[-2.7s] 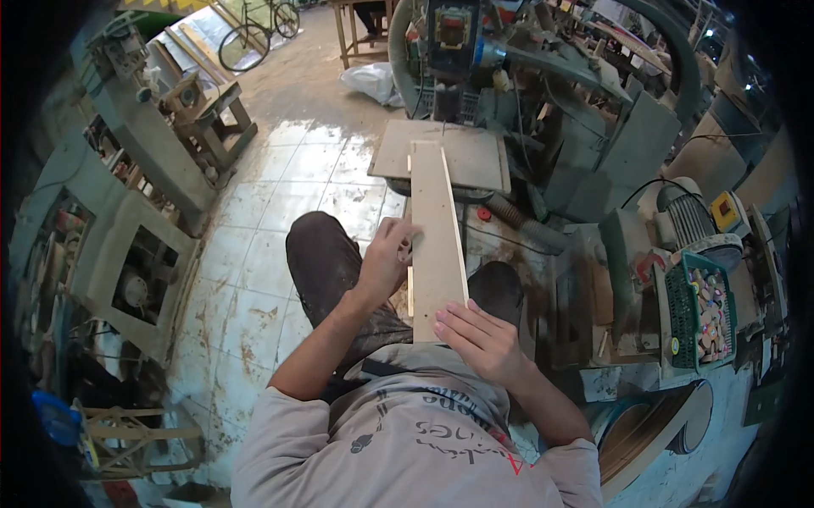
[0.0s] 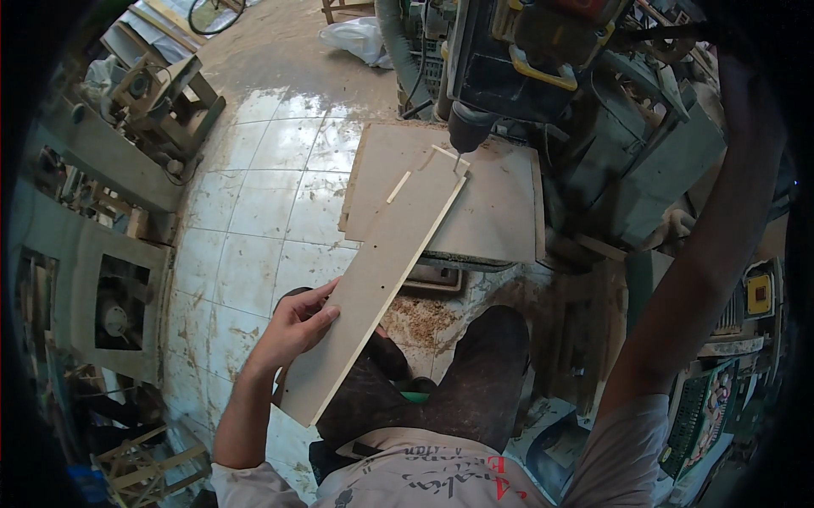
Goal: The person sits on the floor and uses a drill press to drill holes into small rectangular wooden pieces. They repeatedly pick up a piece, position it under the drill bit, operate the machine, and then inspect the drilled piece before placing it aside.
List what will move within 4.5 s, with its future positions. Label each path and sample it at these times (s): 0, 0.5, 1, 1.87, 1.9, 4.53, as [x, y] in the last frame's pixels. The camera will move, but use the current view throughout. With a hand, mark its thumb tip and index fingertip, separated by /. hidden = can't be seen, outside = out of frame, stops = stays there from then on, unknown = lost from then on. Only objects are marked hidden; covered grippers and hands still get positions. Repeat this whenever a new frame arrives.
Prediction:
wooden drilling jig with edge strips: [375, 282] [376, 281] [377, 281] [378, 283] [378, 282] [440, 194]
drill press feed lever with black grip: hidden hidden [722, 143] [710, 160] [726, 142] hidden

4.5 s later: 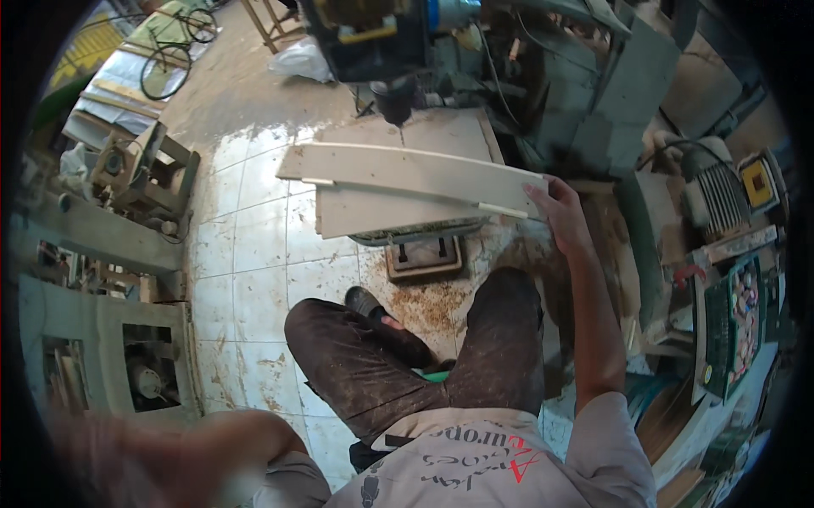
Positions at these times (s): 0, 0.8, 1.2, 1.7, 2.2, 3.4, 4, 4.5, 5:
wooden drilling jig with edge strips: [413, 175] [408, 167] [424, 158] [410, 164] [412, 164] [413, 164] [411, 164] [410, 164] [421, 150]
drill press feed lever with black grip: hidden hidden hidden hidden outside outside [586, 125] outside outside
right hand: [538, 190]/[538, 185] [560, 48]/[558, 47] unknown

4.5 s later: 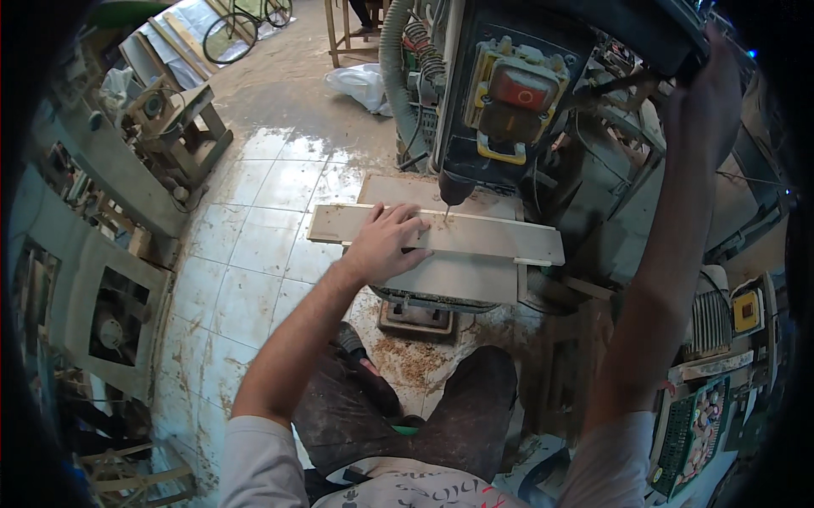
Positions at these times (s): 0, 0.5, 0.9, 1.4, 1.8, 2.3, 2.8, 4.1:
wooden drilling jig with edge strips: [438, 232] [451, 221] [455, 217] [456, 216] [457, 216] [456, 215] [455, 217] [380, 251]
drill press feed lever with black grip: [674, 69] [673, 44] [676, 59] [677, 75] [683, 96] [662, 223] [634, 237] [665, 54]
left hand: [426, 254]/[422, 226] [436, 241]/[431, 216] [443, 236]/[437, 212] [445, 235]/[439, 211] [445, 234]/[439, 212] [446, 235]/[440, 212] [445, 235]/[439, 212] [417, 261]/[418, 235]
right hand: [706, 46]/[701, 36] [692, 14]/outside [706, 20]/[691, 5] [720, 50]/[717, 36] [739, 78]/[724, 57] [716, 289]/[701, 257] [688, 296]/[661, 288] unknown

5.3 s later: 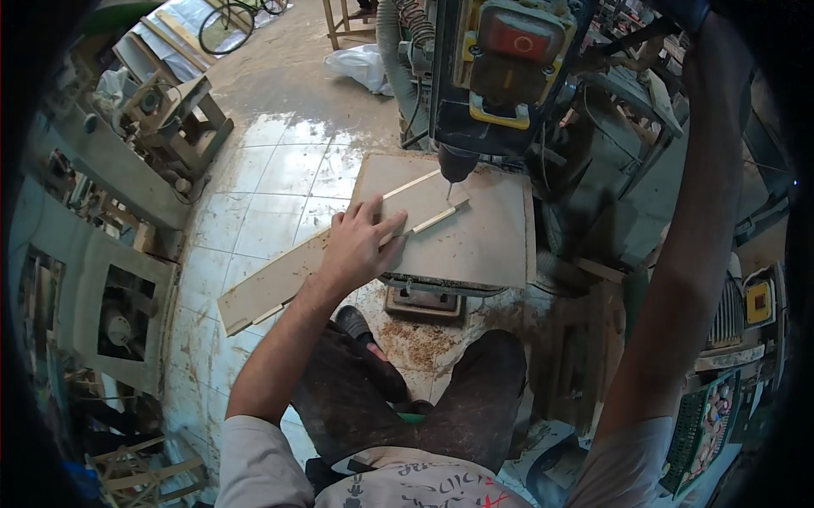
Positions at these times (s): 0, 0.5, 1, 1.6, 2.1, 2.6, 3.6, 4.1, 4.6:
wooden drilling jig with edge strips: [343, 251] [344, 253] [343, 253] [343, 254] [343, 255] [335, 249] [475, 417] [426, 426] [420, 434]
long thin MDF strip: hidden hidden hidden hidden hidden hidden [492, 416] [440, 425] [434, 432]
drill press feed lever with black grip: hidden hidden [695, 74] [643, 224] [692, 181] outside hidden hidden hidden

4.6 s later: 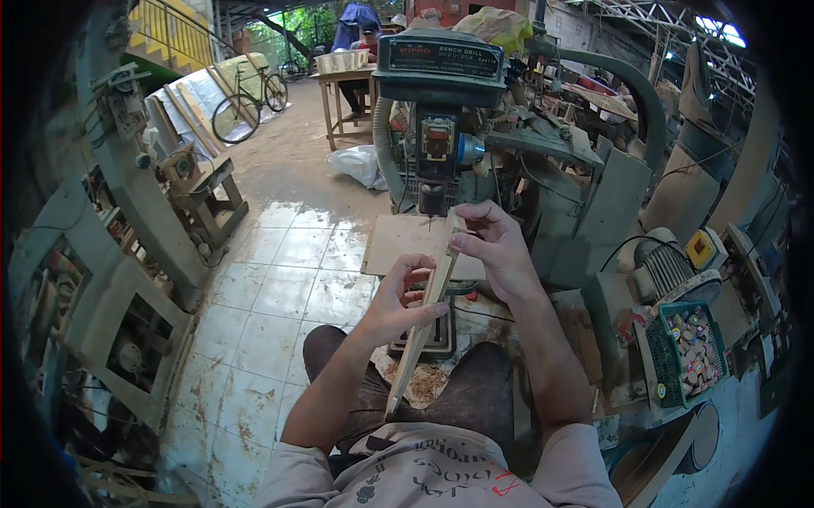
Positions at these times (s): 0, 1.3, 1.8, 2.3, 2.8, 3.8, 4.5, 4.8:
wooden drilling jig with edge strips: [426, 305] [415, 306] [413, 315] [360, 310] [322, 325] [333, 326] [300, 314] [312, 313]
long thin MDF strip: [434, 302] [424, 306] [421, 315] [482, 328] [586, 354] [528, 412] [544, 407] [544, 407]
left hand: [443, 308]/[430, 263] [439, 259]/[445, 228] [427, 269]/[430, 235] [328, 243]/[327, 206] [256, 242]/[254, 209] [272, 241]/[268, 205] [231, 238]/[227, 214] unknown
right hand: [451, 240]/[455, 211] [444, 246]/[441, 219] [442, 263]/[442, 229] [521, 266]/[533, 243] [631, 374]/[644, 360] [525, 468]/[534, 465] [537, 447]/[542, 440] [638, 460]/[645, 458]

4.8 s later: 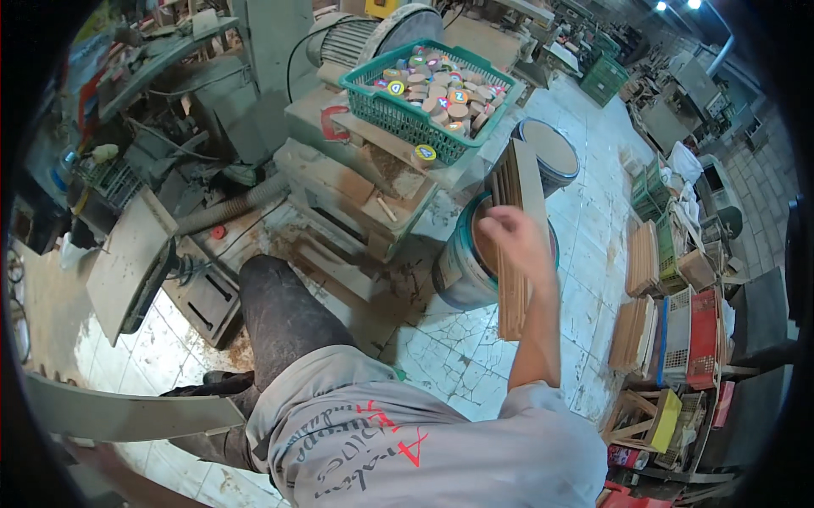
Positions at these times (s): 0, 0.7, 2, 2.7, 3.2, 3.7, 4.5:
wooden drilling jig with edge strips: [132, 420] [126, 393] [80, 354] [74, 340] [65, 338] [70, 344] [86, 354]
long thin MDF strip: [534, 216] [563, 180] [47, 365] [67, 370] [49, 366] [57, 367] [67, 377]
right hand: [484, 230]/[492, 220] [578, 196]/[559, 181] [132, 366]/[102, 325] [129, 362]/[105, 326] [134, 364]/[109, 333] [141, 363]/[116, 337] [159, 374]/[135, 346]

